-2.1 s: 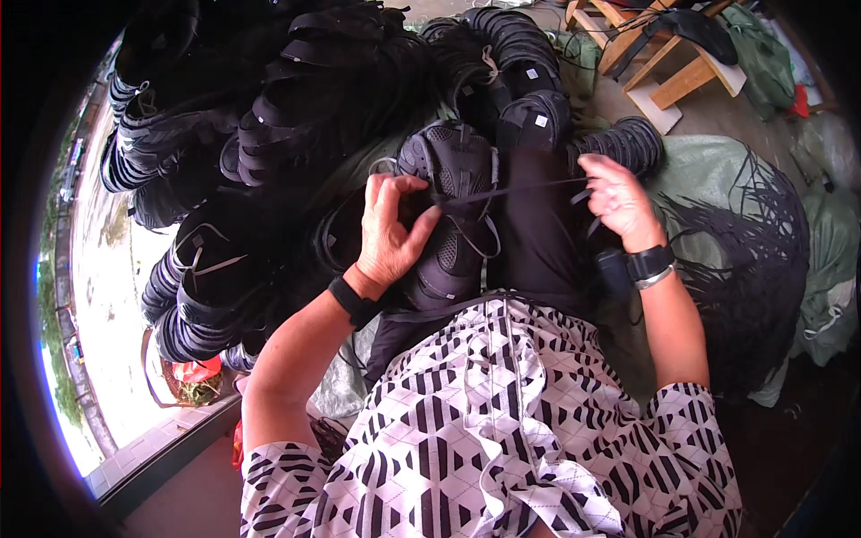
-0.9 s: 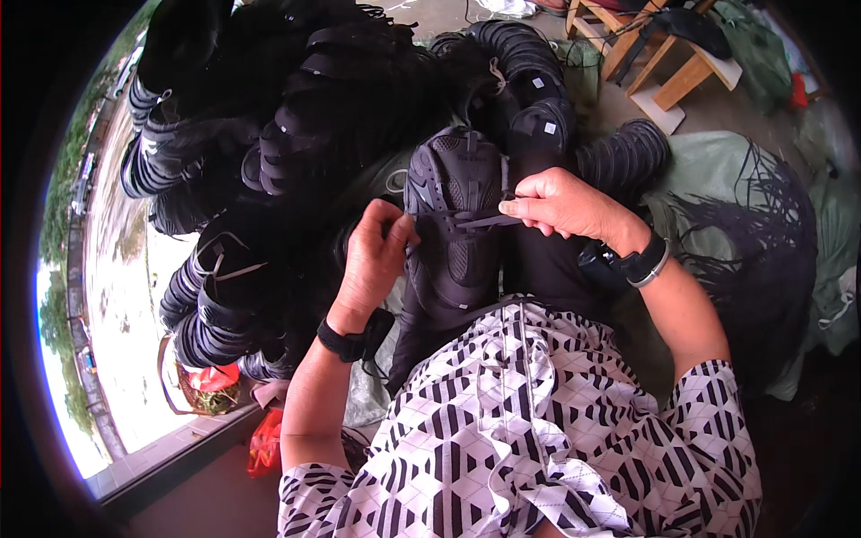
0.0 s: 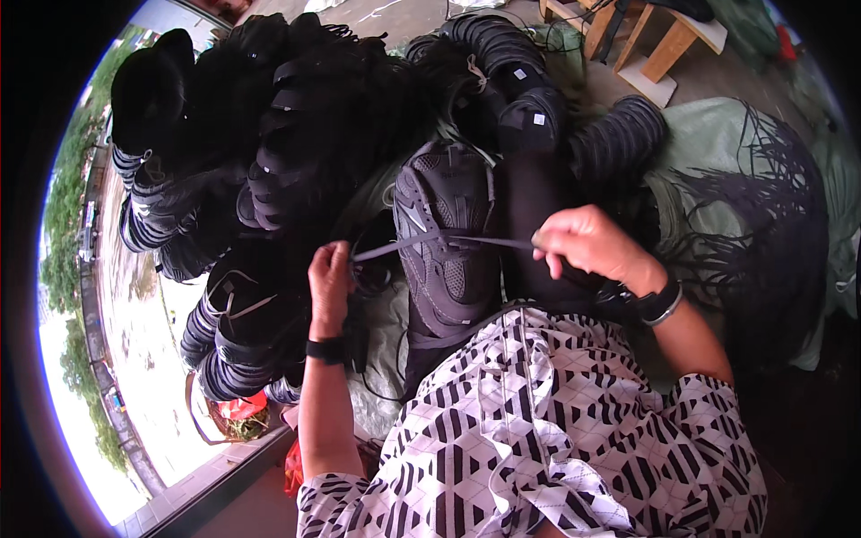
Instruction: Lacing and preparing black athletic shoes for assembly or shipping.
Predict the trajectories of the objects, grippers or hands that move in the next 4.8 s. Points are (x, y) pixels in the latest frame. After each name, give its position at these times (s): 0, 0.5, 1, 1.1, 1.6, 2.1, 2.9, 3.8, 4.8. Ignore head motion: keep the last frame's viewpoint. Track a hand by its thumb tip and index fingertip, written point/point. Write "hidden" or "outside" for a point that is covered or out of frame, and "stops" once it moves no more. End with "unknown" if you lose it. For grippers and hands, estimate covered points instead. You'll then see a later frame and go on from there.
black flat shoelace: (444, 237) (450, 232) (464, 234) (463, 234) (463, 236) (463, 208) (465, 196) (445, 215) (454, 212)
left hand: (334, 240)/(344, 244) (378, 225)/(373, 199) (428, 230)/(438, 241) (427, 231)/(437, 244) (433, 227)/(437, 242) (428, 224)/(435, 208) (456, 169)/(455, 182) (424, 168)/(433, 178) (251, 236)/(258, 223)
right hand: (547, 235)/(548, 252) (511, 221)/(517, 220) (506, 218)/(517, 216) (503, 219)/(515, 216) (513, 218)/(513, 217) (509, 219)/(496, 207) (507, 220)/(502, 221) (451, 178)/(446, 183) (751, 147)/(745, 152)

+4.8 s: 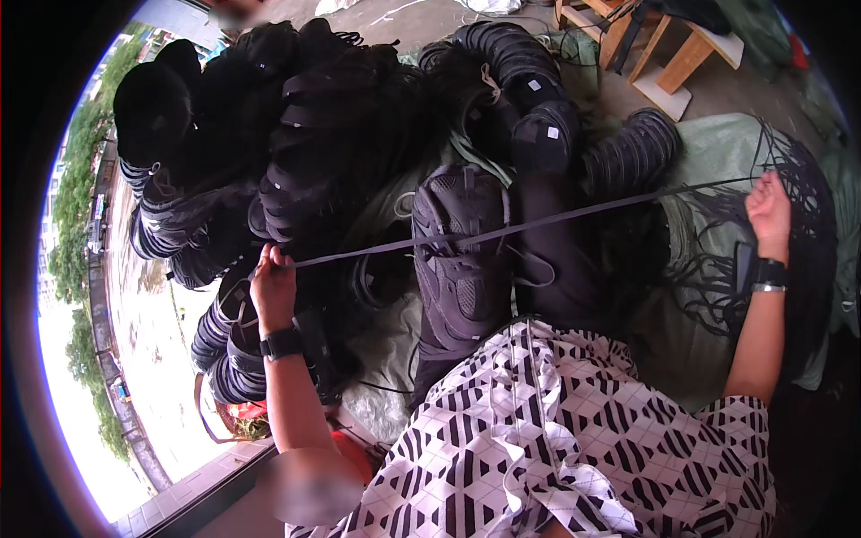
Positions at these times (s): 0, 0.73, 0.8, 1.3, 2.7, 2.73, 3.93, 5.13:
black flat shoelace: (464, 239) (481, 242) (483, 237) (464, 240) (437, 246) (439, 245) (466, 250) (481, 242)
left hand: (261, 253)/(267, 240) (463, 264)/(448, 255) (462, 268)/(445, 259) (434, 256)/(420, 250) (260, 247)/(269, 254) (268, 251)/(280, 255) (395, 248)/(397, 230) (450, 236)/(441, 228)
right hand: (764, 168)/(757, 173) (515, 202)/(521, 223) (523, 198)/(525, 211) (609, 177)/(602, 186) (548, 249)/(551, 255) (557, 253)/(558, 264) (511, 231)/(520, 226) (524, 230)/(518, 221)

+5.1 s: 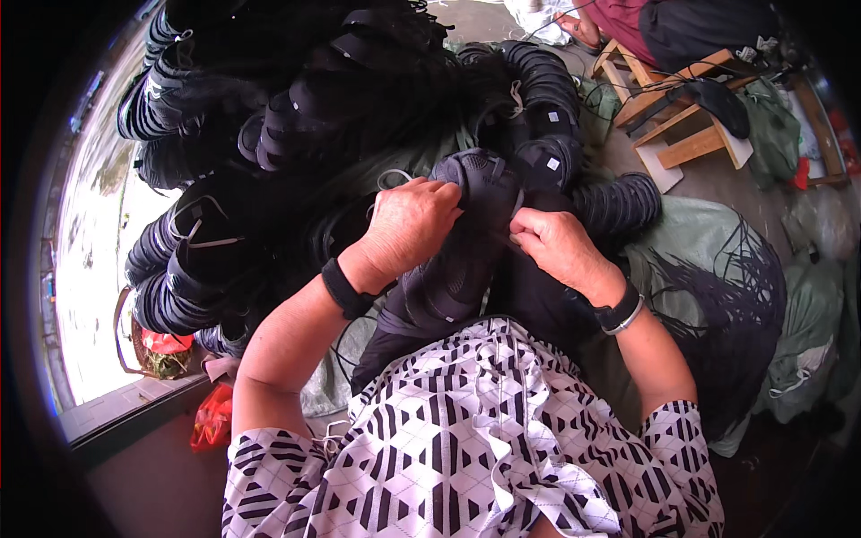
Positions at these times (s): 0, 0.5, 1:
right hand: (520, 236)/(517, 227) (517, 237)/(514, 226) (501, 236)/(507, 234)

